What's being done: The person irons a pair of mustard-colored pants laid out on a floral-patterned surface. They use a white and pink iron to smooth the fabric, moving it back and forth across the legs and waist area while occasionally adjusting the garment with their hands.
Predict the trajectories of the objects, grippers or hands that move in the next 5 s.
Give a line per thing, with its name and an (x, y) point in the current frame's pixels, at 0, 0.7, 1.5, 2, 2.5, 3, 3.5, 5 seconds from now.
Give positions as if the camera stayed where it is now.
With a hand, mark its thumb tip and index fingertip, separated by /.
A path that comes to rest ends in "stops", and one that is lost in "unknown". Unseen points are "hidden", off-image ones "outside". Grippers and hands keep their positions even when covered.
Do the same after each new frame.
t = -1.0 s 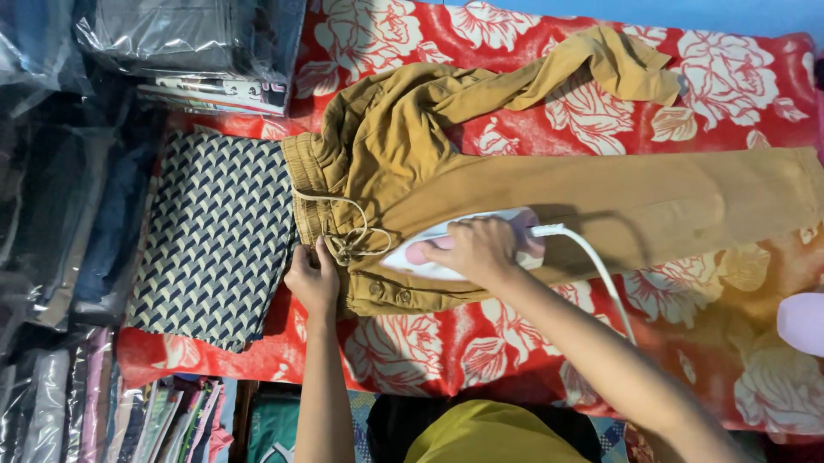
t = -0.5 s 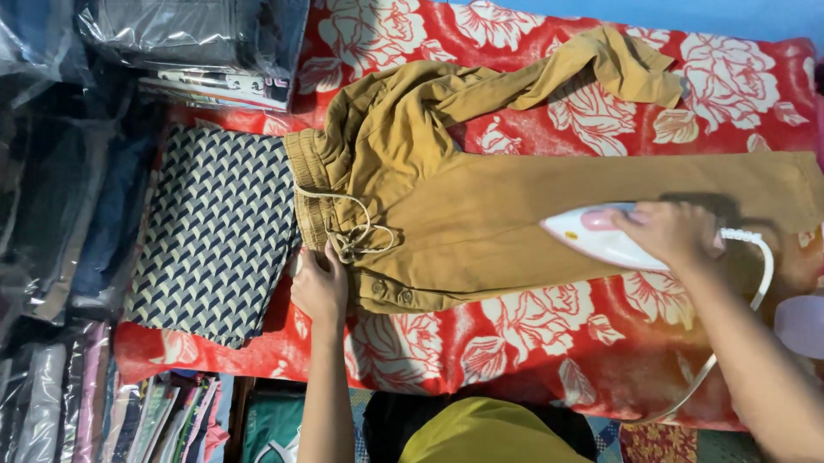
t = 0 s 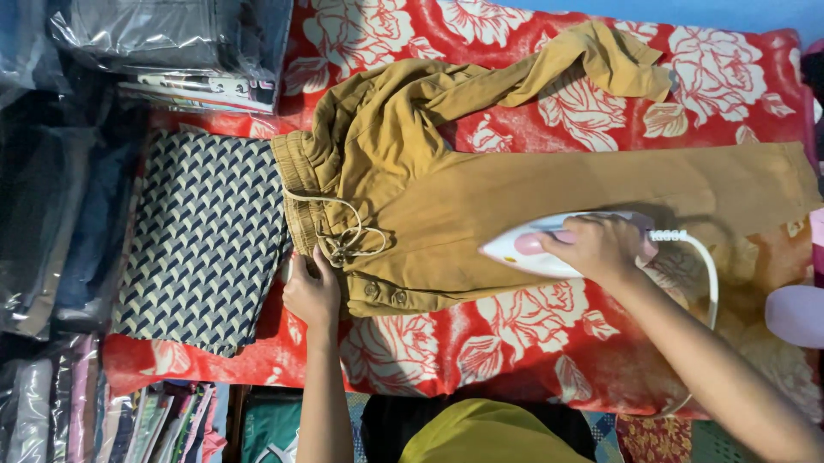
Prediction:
white and pink iron: (569, 246) (519, 242) (459, 252) (458, 249) (620, 228) (453, 257) (642, 245) (632, 232)
mustard-colored pants: (463, 192) (463, 188) (460, 187) (459, 188) (463, 192) (460, 187) (462, 187) (419, 218)
left hand: (319, 247)/(314, 270) (318, 248)/(313, 270) (319, 249)/(314, 271) (315, 249)/(312, 270) (313, 248)/(314, 271) (314, 249)/(311, 269) (325, 251)/(298, 261) (512, 269)/(493, 221)
right hand: (542, 240)/(573, 243) (488, 239)/(521, 242) (422, 257)/(452, 253) (421, 255)/(452, 247) (596, 210)/(624, 215) (414, 261)/(446, 255) (628, 203)/(648, 224) (607, 226)/(635, 227)

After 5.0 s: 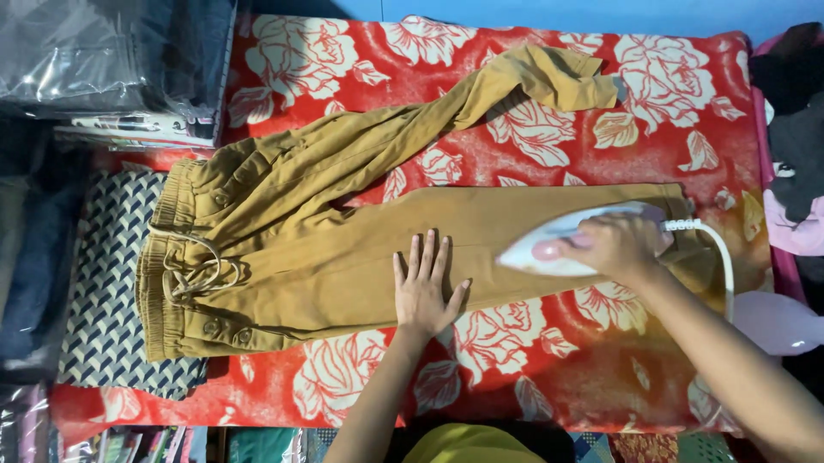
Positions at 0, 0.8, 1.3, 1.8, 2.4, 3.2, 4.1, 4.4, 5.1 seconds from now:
white and pink iron: (583, 242) (528, 213) (550, 266) (631, 285) (582, 281) (473, 294) (658, 283) (689, 255) (685, 252)
left hand: (467, 284)/(447, 237) (465, 278)/(432, 235) (449, 273)/(429, 234) (463, 280)/(430, 236) (458, 283)/(425, 240) (368, 296)/(350, 263) (423, 301)/(396, 265) (472, 295)/(449, 252) (481, 308)/(455, 254)
right hand: (559, 237)/(586, 236) (500, 194)/(527, 199) (526, 243)/(553, 250) (618, 241)/(645, 252) (559, 255)/(581, 260) (438, 300)/(465, 282) (653, 237)/(675, 259) (701, 200)/(737, 203) (693, 194)/(706, 228)

